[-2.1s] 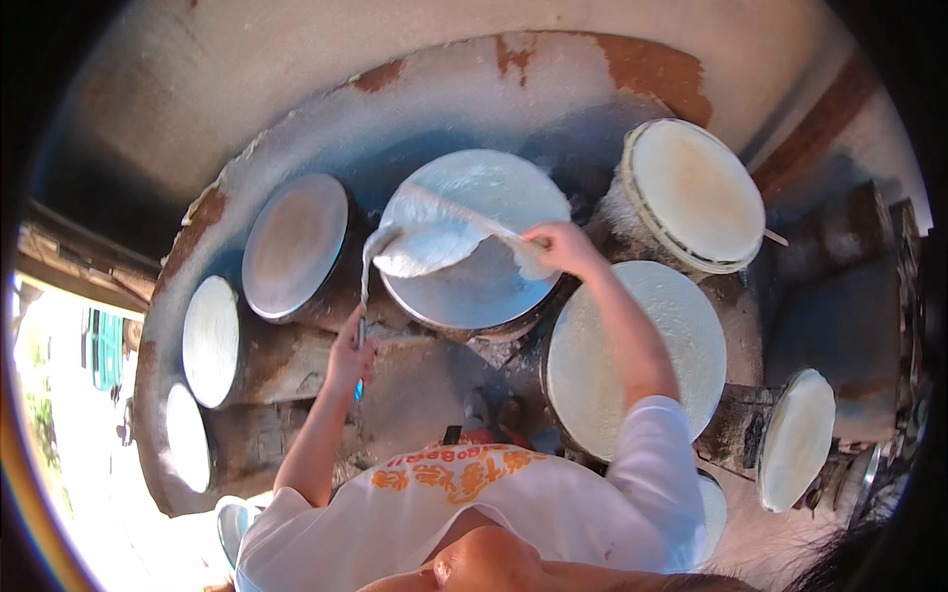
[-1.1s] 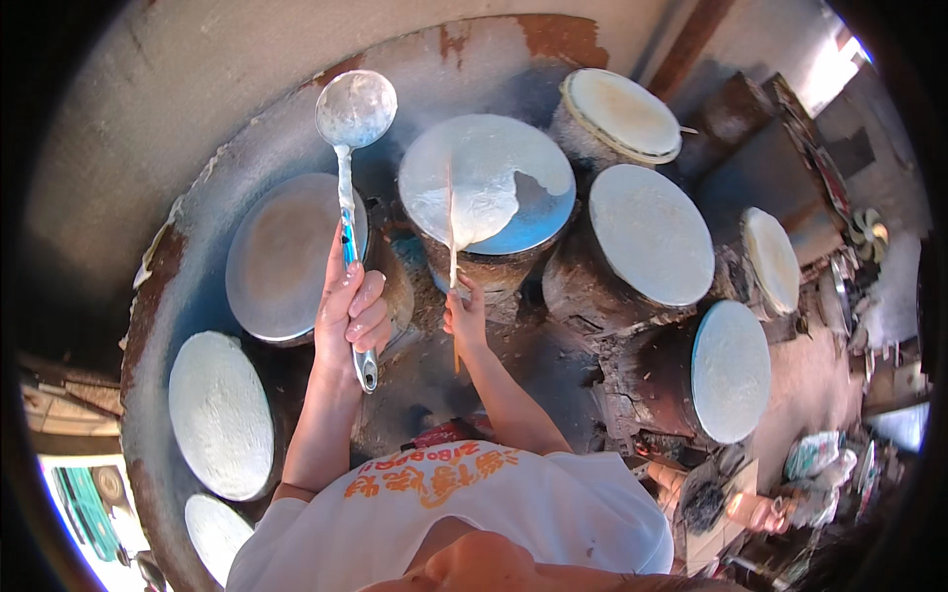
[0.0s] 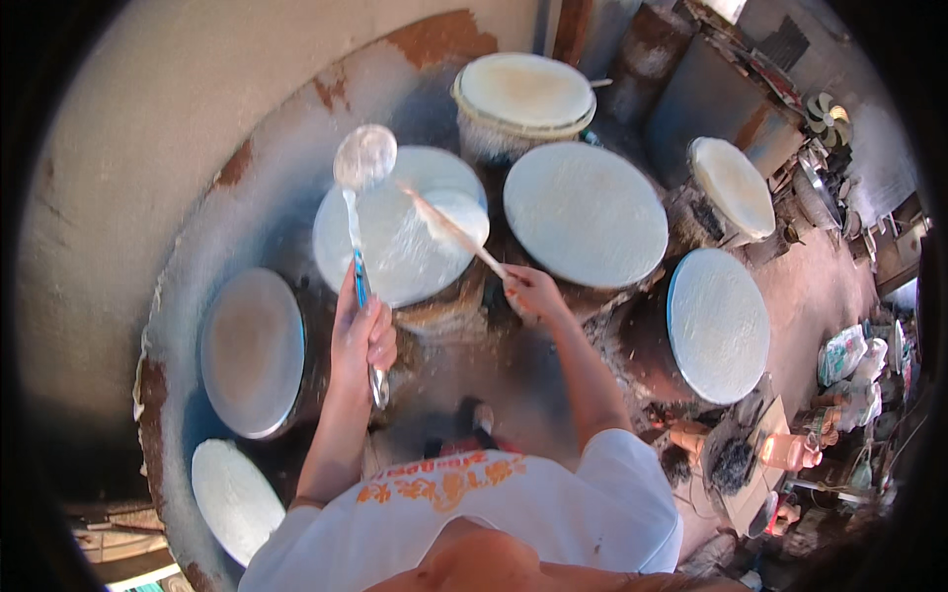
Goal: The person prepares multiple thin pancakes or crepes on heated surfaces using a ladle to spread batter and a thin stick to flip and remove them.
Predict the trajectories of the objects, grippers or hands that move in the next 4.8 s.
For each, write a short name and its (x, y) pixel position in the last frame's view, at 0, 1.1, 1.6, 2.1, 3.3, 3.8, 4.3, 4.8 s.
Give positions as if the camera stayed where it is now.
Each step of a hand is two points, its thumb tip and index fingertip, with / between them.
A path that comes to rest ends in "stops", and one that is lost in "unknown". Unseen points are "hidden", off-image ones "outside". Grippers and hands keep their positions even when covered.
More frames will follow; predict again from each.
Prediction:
metal ladle with blue handle: (354, 225) (367, 226) (291, 284) (219, 331) (222, 335) (205, 373) (199, 400) (195, 408)
long flat wooden spreader stick: (456, 234) (474, 260) (431, 227) (428, 226) (266, 320) (257, 305) (237, 313) (248, 312)
left hand: (378, 302)/(359, 267) (379, 246)/(375, 233) (282, 311)/(282, 339) (216, 350)/(220, 369) (233, 356)/(233, 344) (216, 391)/(212, 377) (214, 420)/(221, 433) (221, 428)/(213, 421)
right hand: (509, 281)/(502, 267) (488, 318)/(482, 312) (450, 284)/(452, 267) (448, 282)/(450, 268) (314, 367)/(300, 348) (301, 349)/(287, 337) (289, 329)/(272, 323) (282, 293)/(269, 296)

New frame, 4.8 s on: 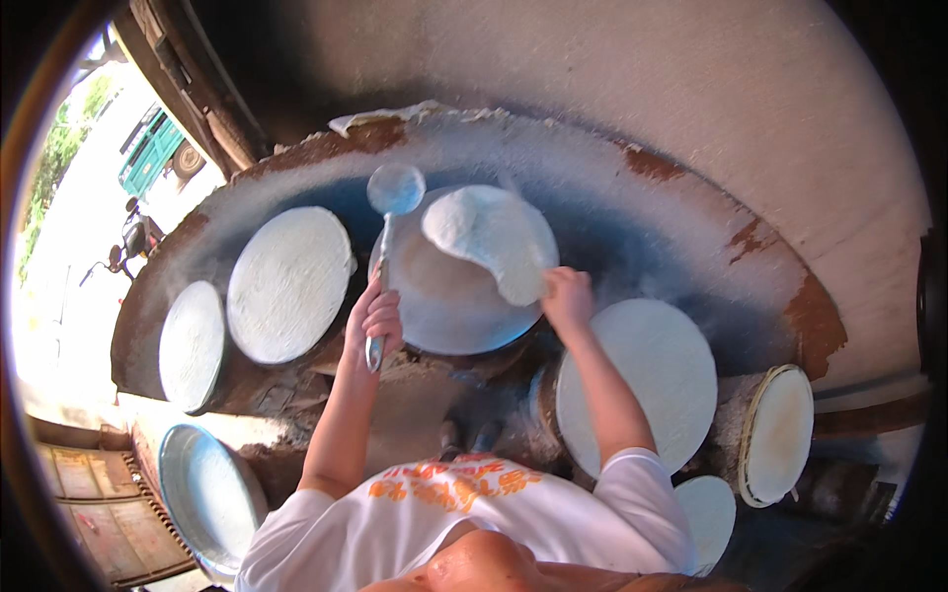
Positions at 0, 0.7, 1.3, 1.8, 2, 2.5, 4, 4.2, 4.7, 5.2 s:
metal ladle with blue handle: (387, 240) (348, 264) (348, 290) (380, 338) (393, 337) (281, 285) (453, 277) (440, 262) (427, 302) (328, 338)
long flat wooden spreader stick: (515, 255) (439, 248) (458, 237) (494, 295) (466, 296) (386, 325) (557, 340) (511, 305) (484, 358) (442, 324)
left hand: (376, 279)/(380, 272) (347, 309)/(349, 285) (356, 339)/(340, 317) (395, 396)/(378, 366) (402, 404)/(388, 369) (273, 359)/(280, 316) (431, 325)/(441, 285) (414, 285)/(409, 305) (434, 316)/(428, 315) (295, 368)/(292, 380)
right hand: (548, 292)/(541, 276) (498, 284)/(483, 275) (524, 270)/(505, 255) (555, 310)/(536, 297) (543, 334)/(529, 321) (375, 351)/(382, 347) (542, 386)/(542, 384) (522, 352)/(524, 344) (483, 400)/(483, 390) (481, 376)/(491, 360)

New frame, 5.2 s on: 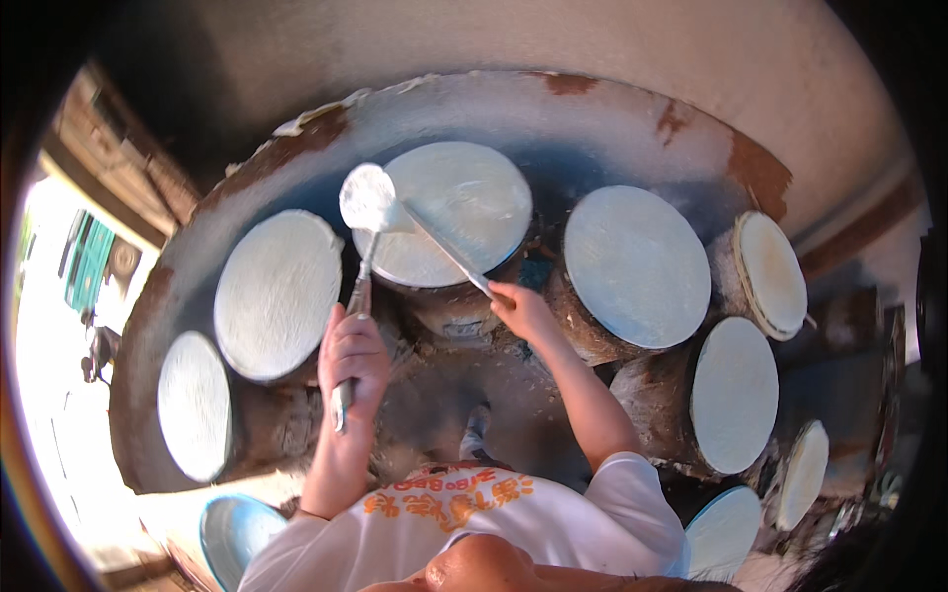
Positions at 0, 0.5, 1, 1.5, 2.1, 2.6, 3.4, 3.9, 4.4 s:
metal ladle with blue handle: (366, 263) (210, 555) (240, 578) hidden hidden hidden hidden hidden hidden
long flat wooden spreader stick: (452, 256) (388, 396) (296, 432) (693, 457) (791, 429) (794, 451) (801, 459) (820, 474) (805, 571)
thin round pancake: (735, 394) (735, 394) (735, 394) (735, 394) (735, 394) (698, 395) (753, 412) (786, 454) (784, 498)
left hand: (339, 305)/(342, 314) (237, 583)/outside (224, 555)/(229, 526) outside (776, 374)/(781, 355) (732, 317)/(725, 309) (786, 369)/(785, 364) (821, 452)/(825, 449) (839, 522)/(843, 517)
right hand: (505, 290)/(508, 275) (443, 462)/(437, 441) (370, 502)/(362, 479) (633, 526)/(651, 515) (747, 473)/(747, 483) (747, 489)/(748, 498) (756, 495)/(755, 503) (783, 486)/(785, 490) (771, 568)/(776, 567)

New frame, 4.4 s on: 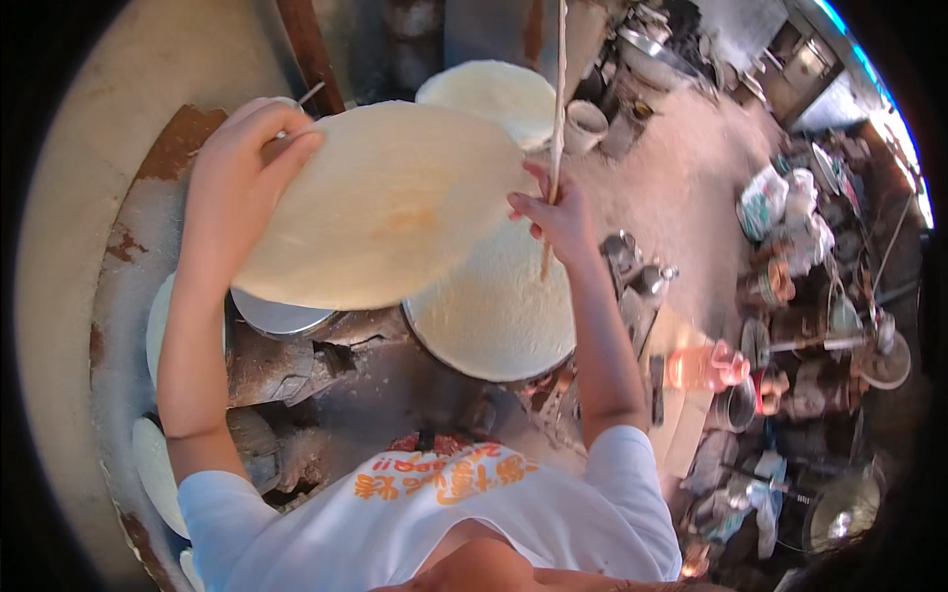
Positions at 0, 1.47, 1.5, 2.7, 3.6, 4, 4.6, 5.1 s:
long flat wooden spreader stick: (558, 118) (607, 193) (604, 202) (486, 177) (602, 48) (560, 80) (401, 161) (448, 168)
thin round pancake: (378, 204) (496, 294) (494, 300) (474, 290) (479, 83) (480, 108) stops
thin round pancake: (496, 300) hidden hidden (486, 291) (477, 78) (480, 103) hidden hidden
left hand: (310, 147)/(294, 146) (422, 248)/(407, 225) (421, 252)/(405, 229) (420, 204)/(417, 189) (409, 68)/(408, 66) (423, 126)/(427, 124) (451, 278)/(458, 269) (506, 314)/(509, 301)
right hand: (509, 203)/(523, 186) (607, 254)/(614, 251) (607, 262)/(615, 258) (585, 282)/(592, 265) (567, 89)/(571, 84) (550, 137)/(543, 130) (593, 353)/(608, 342) (603, 343)/(614, 337)

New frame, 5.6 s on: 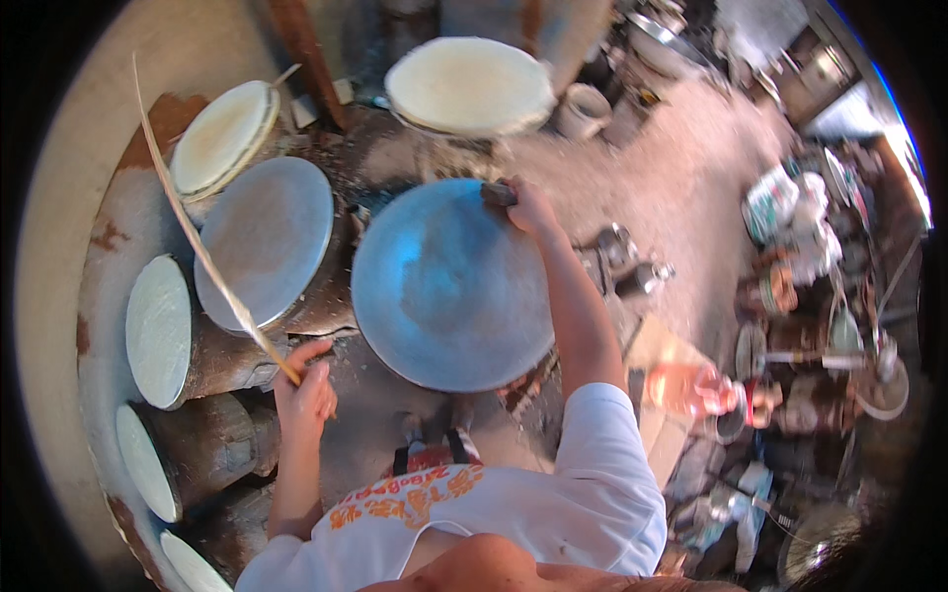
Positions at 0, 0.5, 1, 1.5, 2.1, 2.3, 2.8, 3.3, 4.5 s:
long flat wooden spreader stick: (200, 252) (152, 338) (98, 329) (99, 396) (182, 344) (202, 322) (227, 496) outside outside
dark wiping cloth: (499, 197) (443, 398) (337, 210) (203, 300) (582, 352) (584, 343) hidden hidden hidden
left hand: (322, 364)/(327, 346) (255, 385)/(256, 367) (173, 364)/(174, 348) (156, 390)/(157, 380) (251, 381)/(254, 360) (308, 405)/(310, 385) (343, 539)/(341, 533) outside outside
right hand: (509, 208)/(507, 193) (443, 395)/(426, 396) (346, 216)/(350, 213) (212, 287)/(203, 287) (584, 360)/(597, 336) (595, 335)/(602, 324) (325, 512)/(311, 493) outside outside

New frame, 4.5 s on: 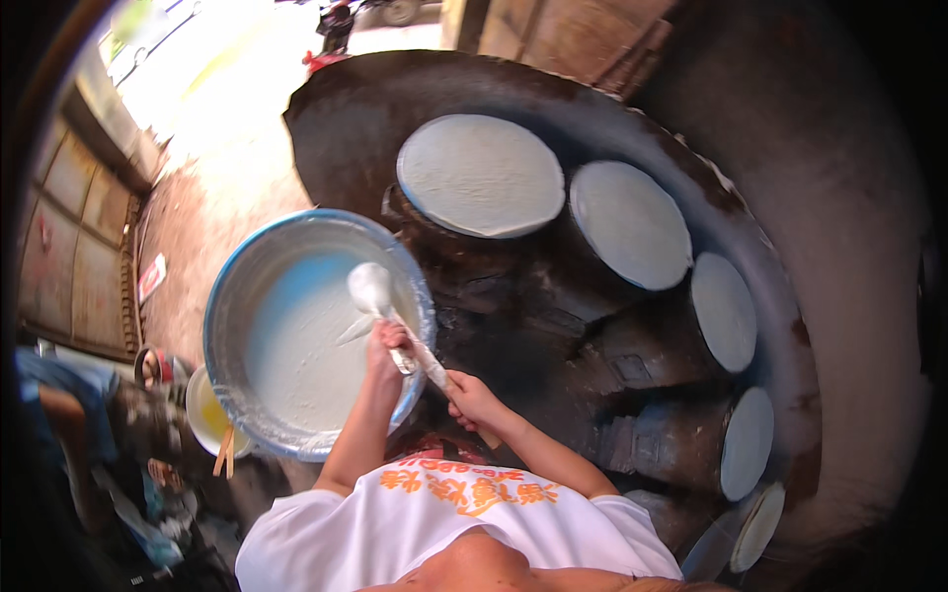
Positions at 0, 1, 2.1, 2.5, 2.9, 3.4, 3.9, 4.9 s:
metal ladle with blue handle: (384, 317) (517, 304) outside outside (731, 578) (751, 559) (750, 554) (735, 564)
long flat wooden spreader stick: (430, 363) (546, 342) outside outside outside outside outside (704, 584)
left hand: (385, 317)/(383, 330) (462, 295)/(437, 325) (703, 591)/(703, 591) (704, 585)/(704, 587) (710, 560)/(714, 568) (725, 537)/(733, 544) (720, 529)/(731, 533) (701, 539)/(714, 533)
right hand: (448, 387)/(437, 377) (529, 441)/(519, 415) (642, 583)/outside (651, 583)/(655, 591) (662, 581)/(668, 588) (664, 588)/(670, 591) outside outside

